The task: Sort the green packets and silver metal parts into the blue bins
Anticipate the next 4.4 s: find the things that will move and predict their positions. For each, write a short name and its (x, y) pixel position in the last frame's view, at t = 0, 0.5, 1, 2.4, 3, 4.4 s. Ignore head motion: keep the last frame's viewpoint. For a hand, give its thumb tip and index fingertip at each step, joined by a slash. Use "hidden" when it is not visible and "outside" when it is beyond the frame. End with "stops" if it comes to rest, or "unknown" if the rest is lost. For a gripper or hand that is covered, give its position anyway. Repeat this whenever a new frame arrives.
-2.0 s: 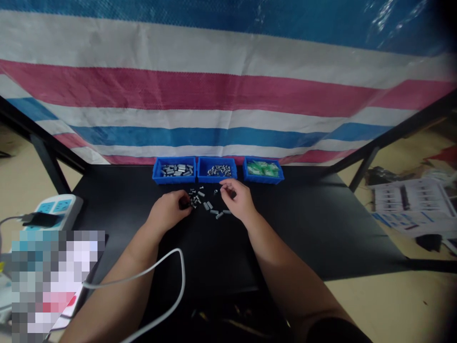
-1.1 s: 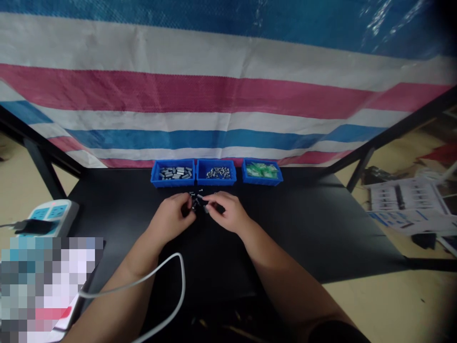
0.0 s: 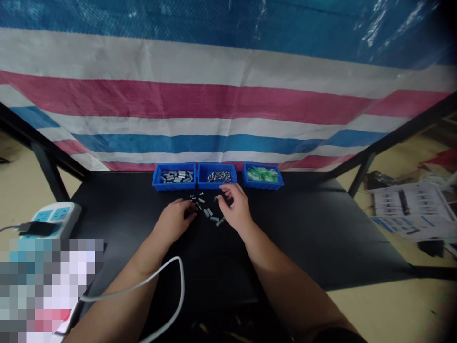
left hand: (193, 214)/(195, 212) (190, 208)/(191, 208) (207, 211)/(205, 211) (185, 208)/(181, 215) (181, 234)/(177, 237) (168, 270)/(176, 253)
right hand: (221, 196)/(220, 187) (218, 199)/(214, 198) (209, 214)/(206, 211) (250, 199)/(246, 195) (252, 227)/(247, 221) (263, 266)/(258, 262)

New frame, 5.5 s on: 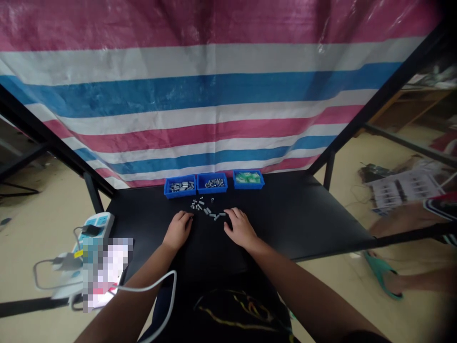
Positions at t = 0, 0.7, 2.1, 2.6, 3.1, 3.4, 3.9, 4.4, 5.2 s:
left hand: (191, 219)/(195, 216) (193, 213)/(197, 212) (203, 181)/(204, 181) (198, 196)/(200, 195) (199, 180)/(201, 179) (202, 171)/(203, 170) (193, 188)/(194, 187) (193, 210)/(196, 208) (204, 177)/(203, 178)
right hand: (227, 222)/(224, 212) (225, 208)/(222, 206) (227, 199)/(226, 200) (227, 199)/(226, 200) (227, 199)/(226, 200) stops

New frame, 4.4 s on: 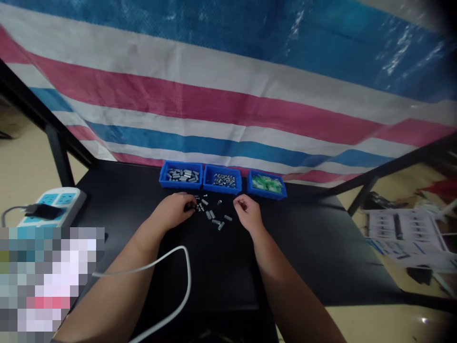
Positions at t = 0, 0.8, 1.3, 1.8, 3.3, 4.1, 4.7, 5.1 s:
left hand: (192, 209)/(195, 207) (219, 172)/(217, 172) (192, 197)/(194, 196) (189, 205)/(188, 204) (191, 202)/(194, 200) (194, 209)/(198, 201) (193, 207)/(197, 206) (190, 202)/(191, 201)
right hand: (235, 202)/(234, 205) (236, 200)/(235, 203) (236, 199)/(235, 201) (236, 198)/(236, 201) (233, 193)/(232, 187) (219, 203)/(218, 199) (220, 204)/(219, 199) (227, 201)/(225, 197)

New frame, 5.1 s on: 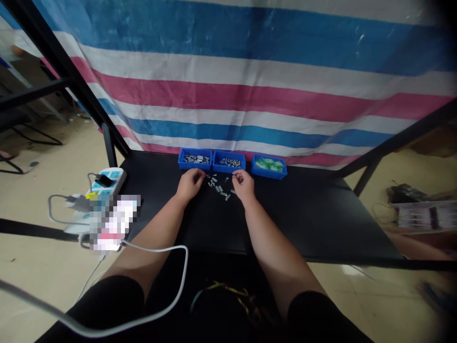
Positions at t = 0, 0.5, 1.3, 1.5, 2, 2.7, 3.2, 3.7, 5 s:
left hand: (204, 177)/(205, 176) (208, 175)/(208, 175) (220, 190)/(214, 190) (220, 189)/(213, 186) (206, 182)/(207, 174) (214, 187)/(212, 172) (219, 183)/(220, 176) (212, 178)/(214, 174) (211, 175)/(207, 176)
right hand: (234, 176)/(233, 175) (234, 174)/(231, 170) (221, 184)/(219, 181) (219, 185)/(219, 186) (239, 170)/(240, 163) (238, 171)/(236, 170) (237, 172)/(235, 172) (240, 171)/(238, 171) (231, 178)/(230, 177)

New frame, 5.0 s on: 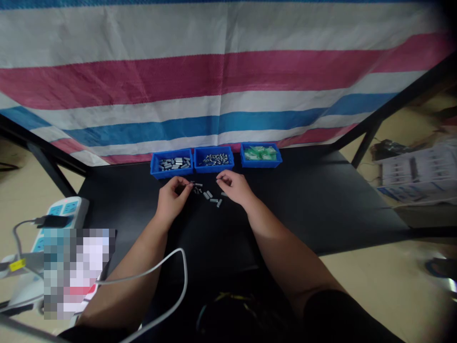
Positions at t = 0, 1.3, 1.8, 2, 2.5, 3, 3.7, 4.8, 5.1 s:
silver metal sleeve: (224, 194) (224, 194) (224, 194) (224, 194) (224, 194) (224, 194) (224, 194) (222, 189) (200, 166)
left hand: (193, 185)/(189, 185) (192, 189)/(193, 185) (193, 190)/(193, 187) (194, 188)/(193, 185) (192, 185)/(192, 182) (198, 192)/(199, 193) (197, 196)/(198, 193) (190, 188)/(192, 178) (191, 187)/(193, 182)
right hand: (218, 181)/(217, 180) (209, 164)/(215, 140) (189, 177)/(183, 177) (201, 177)/(196, 178) (196, 186)/(193, 183) (227, 165)/(226, 162) (218, 174)/(215, 173) (222, 192)/(220, 188) (197, 171)/(194, 165)

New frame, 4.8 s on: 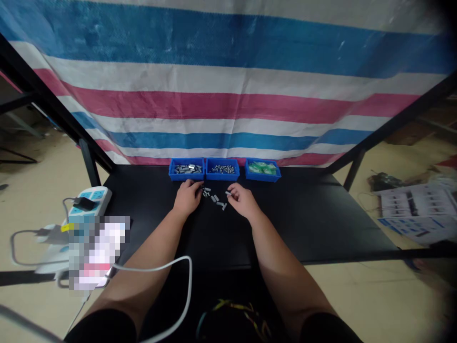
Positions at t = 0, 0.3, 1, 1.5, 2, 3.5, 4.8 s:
silver metal sleeve: (228, 193) (215, 170) hidden hidden hidden hidden hidden
bunch of silver metal sleeves: (215, 198) (215, 198) (215, 198) (215, 198) (222, 191) hidden hidden
left hand: (201, 190)/(203, 182) (202, 189)/(203, 186) (200, 190)/(204, 189) (209, 193)/(211, 186) (207, 196)/(211, 194) (205, 190)/(206, 183) (197, 196)/(198, 185)
right hand: (228, 196)/(227, 192) (211, 174)/(210, 169) (221, 185)/(219, 185) (217, 210)/(216, 193) (219, 196)/(218, 190) (223, 204)/(223, 202) (227, 182)/(226, 181)

